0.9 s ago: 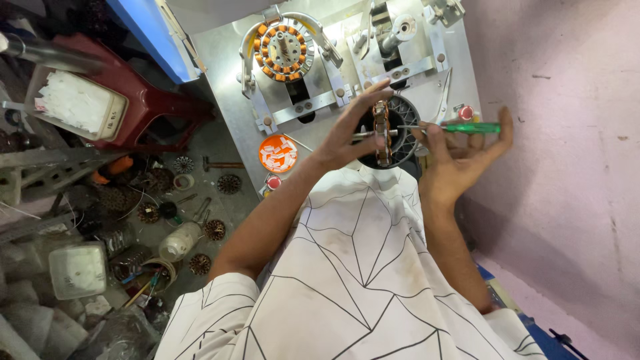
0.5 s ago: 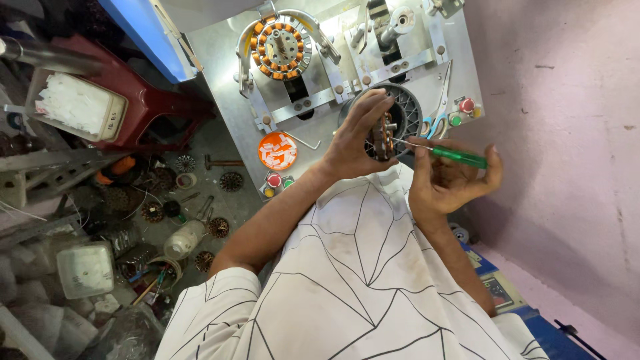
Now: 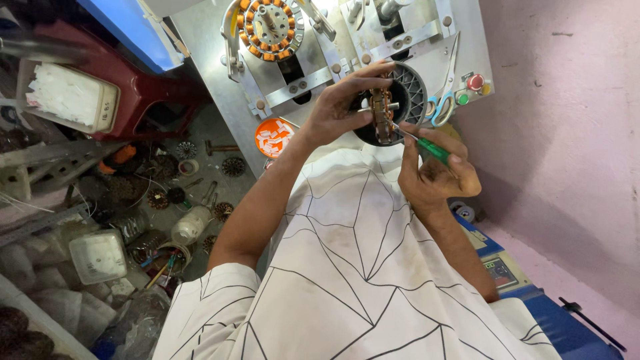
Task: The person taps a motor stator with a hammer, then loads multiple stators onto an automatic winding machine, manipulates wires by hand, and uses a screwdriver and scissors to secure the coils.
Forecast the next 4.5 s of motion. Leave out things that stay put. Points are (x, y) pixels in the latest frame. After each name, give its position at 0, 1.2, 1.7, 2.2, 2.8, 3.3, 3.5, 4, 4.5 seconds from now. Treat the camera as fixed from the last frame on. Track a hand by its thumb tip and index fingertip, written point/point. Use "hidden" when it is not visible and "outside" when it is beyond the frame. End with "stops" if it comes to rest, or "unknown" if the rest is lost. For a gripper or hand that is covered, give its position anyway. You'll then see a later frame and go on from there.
green-handled screwdriver: (424, 144) (420, 140) (437, 104) (408, 72) (542, 128) (462, 129) (468, 127) (468, 128) (445, 147)
copper-wound stator with shaft: (381, 113) (374, 114) (374, 114) (368, 116) (375, 109) stops
left hand: (375, 119)/(389, 83) (374, 125)/(384, 98) (371, 118)/(384, 95) (367, 116)/(378, 94) (296, 123)/(289, 117) (287, 134)/(279, 127) (290, 136)/(282, 129) (298, 131)/(294, 127) (303, 125)/(304, 121)
right hand: (406, 137)/(447, 154) (403, 128)/(443, 143) (414, 103)/(467, 91) (393, 90)/(417, 49) (524, 110)/(573, 111) (449, 126)/(483, 111) (454, 127)/(488, 109) (454, 124)/(488, 109) (434, 141)/(449, 120)

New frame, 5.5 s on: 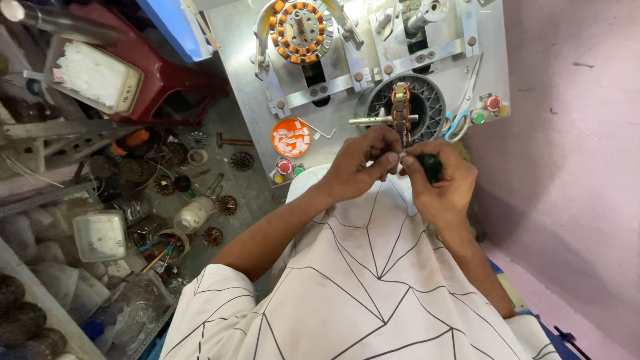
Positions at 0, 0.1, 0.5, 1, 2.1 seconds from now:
green-handled screwdriver: (429, 165) (436, 161) (432, 157) (419, 152) (445, 115)
copper-wound stator with shaft: (401, 118) (401, 118) (394, 129) (393, 127) (391, 132)
small white insulation piece: (401, 156) (408, 144) (407, 134) (403, 130) hidden
left hand: (397, 154)/(397, 147) (393, 144)/(390, 131) (392, 137)/(408, 108) (393, 134)/(407, 112) (393, 143)/(405, 116)
right hand: (407, 157)/(412, 153) (417, 146)/(421, 141) (410, 140)/(416, 133) (406, 137)/(408, 133) (418, 135)/(420, 123)

